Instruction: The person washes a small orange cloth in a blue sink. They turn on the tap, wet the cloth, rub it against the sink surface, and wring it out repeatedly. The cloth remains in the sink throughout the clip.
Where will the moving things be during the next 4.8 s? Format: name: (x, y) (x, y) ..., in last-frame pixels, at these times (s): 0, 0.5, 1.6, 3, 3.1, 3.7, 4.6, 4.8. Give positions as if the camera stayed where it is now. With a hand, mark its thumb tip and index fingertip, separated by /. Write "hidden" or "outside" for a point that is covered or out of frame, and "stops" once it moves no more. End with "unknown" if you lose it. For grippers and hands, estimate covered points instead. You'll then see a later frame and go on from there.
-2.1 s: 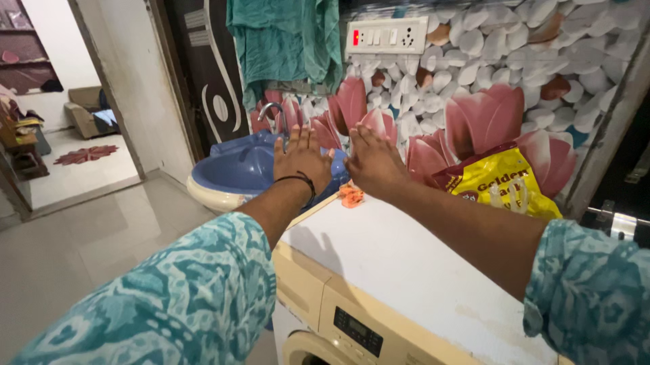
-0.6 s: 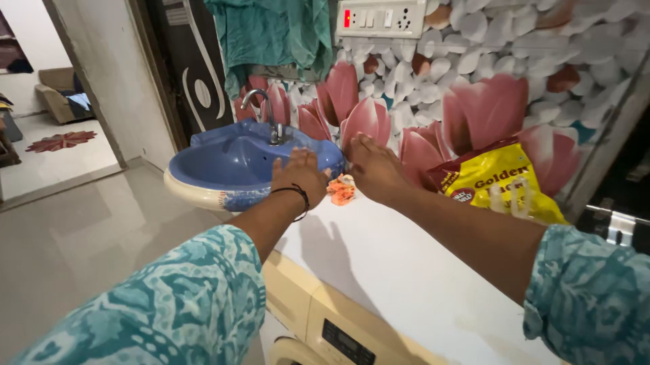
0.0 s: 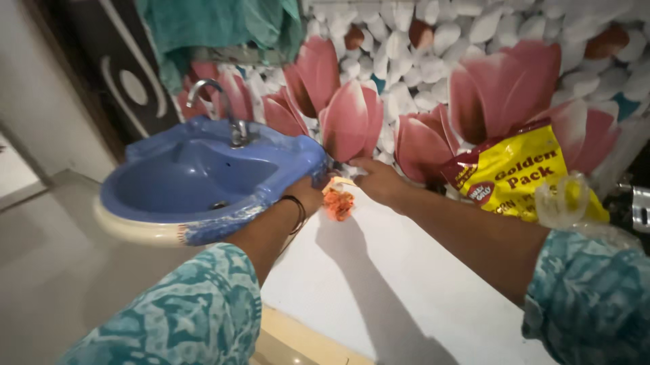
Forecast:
small orange cloth: (338, 202) (336, 203) (276, 166) (214, 150) (218, 151) (215, 170) (207, 194) (207, 194)
left hand: (322, 188)/(314, 184) (322, 202)/(323, 195) (275, 158)/(278, 146) (194, 134)/(199, 134) (193, 133)/(199, 135) (214, 148)/(219, 151) (228, 136)/(229, 140) (229, 134)/(232, 140)
right hand: (356, 180)/(351, 165) (350, 202)/(344, 191) (281, 145)/(275, 149) (201, 122)/(205, 122) (200, 123)/(204, 122) (212, 135)/(217, 141) (243, 134)/(252, 119) (242, 138)/(251, 117)

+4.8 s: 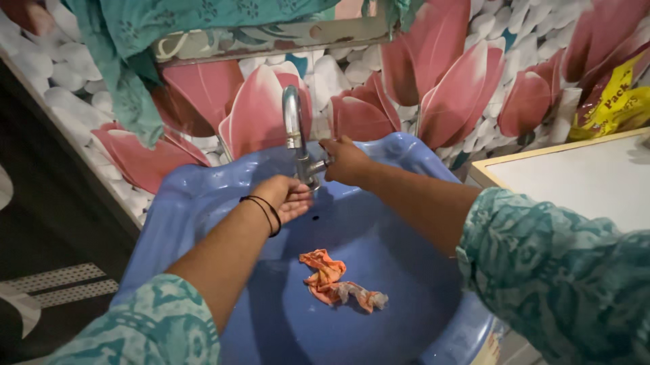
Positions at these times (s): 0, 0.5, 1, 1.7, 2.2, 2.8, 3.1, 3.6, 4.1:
left hand: (297, 182)/(305, 189) (294, 171)/(306, 179) (297, 172)/(299, 170) (259, 168)/(250, 169) (298, 160)/(304, 157) (340, 157)/(349, 154) (353, 147)/(363, 153) (303, 162)/(314, 171) (237, 197)/(234, 201)
right hand: (328, 178)/(320, 143) (329, 160)/(321, 149) (300, 170)/(309, 174) (287, 158)/(280, 173) (307, 158)/(308, 155) (343, 161)/(346, 158) (379, 140)/(373, 148) (320, 170)/(310, 171) (264, 181)/(264, 187)

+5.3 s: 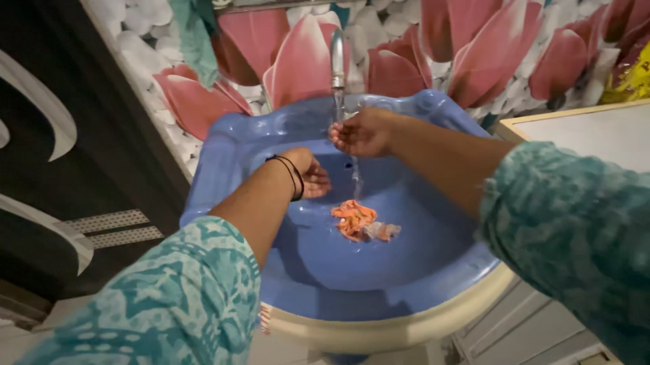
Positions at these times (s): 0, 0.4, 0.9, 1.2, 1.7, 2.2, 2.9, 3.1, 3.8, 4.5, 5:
small orange cloth: (360, 222) (360, 222) (360, 222) (360, 222) (360, 222) (360, 222) (355, 226) (351, 205) (373, 152) (371, 135) (406, 119)
left hand: (317, 167)/(326, 174) (340, 146)/(349, 151) (351, 122)/(358, 128) (344, 121)/(351, 122) (342, 112)/(341, 113) (352, 166)/(356, 173) (339, 202)/(340, 208) (344, 178)/(344, 189) (361, 107)/(364, 126) (355, 107)/(351, 121) (408, 117)/(414, 117)
right hand: (344, 123)/(338, 127) (366, 145)/(371, 151) (376, 132)/(372, 108) (364, 132)/(359, 112) (363, 111)/(364, 107) (347, 185)/(347, 191) (367, 243)/(368, 235) (360, 196)/(358, 200) (359, 109)/(349, 134) (362, 115)/(371, 126) (418, 106)/(418, 112)

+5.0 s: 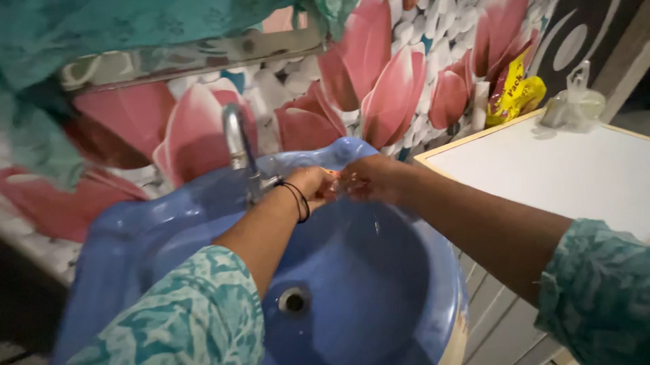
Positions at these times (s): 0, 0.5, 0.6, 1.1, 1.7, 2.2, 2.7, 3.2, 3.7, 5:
small orange cloth: (333, 184) (343, 170) (345, 170) (339, 169) (321, 175) (322, 172) (332, 166) (330, 165) (330, 171) (354, 165)
left hand: (335, 176)/(341, 175) (343, 174)/(340, 175) (346, 175)/(345, 174) (343, 181)/(342, 175) (325, 193)/(330, 192) (328, 190)/(330, 180) (324, 191)/(323, 171) (328, 191)/(325, 171) (327, 192)/(324, 172) (357, 171)/(359, 169)
right hand: (343, 168)/(344, 173) (355, 172)/(352, 158) (352, 174)/(355, 152) (351, 182)/(353, 175) (338, 184)/(345, 186) (339, 185)/(347, 187) (339, 176)/(352, 180) (339, 178)/(356, 182) (341, 185)/(359, 188) (373, 168)/(368, 160)

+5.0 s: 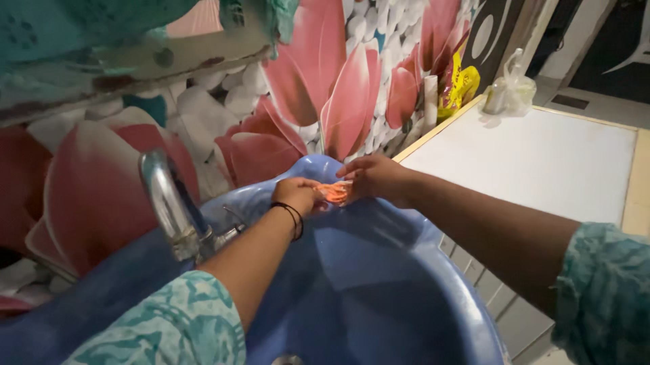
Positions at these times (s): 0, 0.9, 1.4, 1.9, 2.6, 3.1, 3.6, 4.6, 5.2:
small orange cloth: (333, 193) (332, 192) (337, 198) (334, 193) (350, 201) (341, 199) (335, 195) (345, 197) (349, 179)
left hand: (325, 191)/(325, 188) (333, 188)/(335, 195) (339, 189)/(341, 196) (335, 187)/(337, 192) (352, 192)/(354, 198) (341, 192)/(344, 200) (337, 185)/(337, 191) (351, 188)/(354, 194) (352, 176)/(348, 172)
right hand: (348, 187)/(340, 179) (375, 200)/(359, 180) (371, 200)/(357, 180) (371, 194)/(353, 177) (378, 192)/(359, 180) (374, 191)/(358, 180) (371, 186)/(361, 177) (372, 187)/(363, 177) (373, 187)/(359, 183)

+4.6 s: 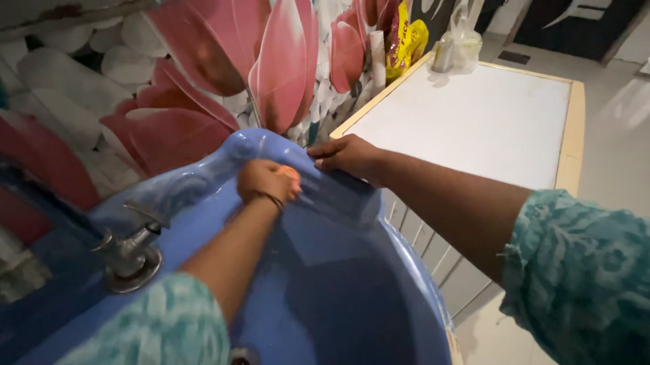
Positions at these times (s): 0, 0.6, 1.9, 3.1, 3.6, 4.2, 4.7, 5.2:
small orange cloth: (289, 179) (294, 158) (271, 230) hidden (264, 242) (262, 243) (289, 213) (303, 228)
left hand: (295, 169)/(299, 176) (297, 155)/(292, 151) (272, 218)/(267, 200) (264, 260)/(265, 251) (261, 247)/(267, 250) (254, 237)/(263, 225) (270, 204)/(266, 217) (281, 195)/(276, 187)
right hand: (318, 168)/(308, 156) (318, 167)/(305, 162) (257, 178)/(231, 239) (253, 236)/(279, 265) (264, 240)/(271, 249) (277, 230)/(264, 236) (316, 187)/(311, 186) (341, 165)/(340, 170)

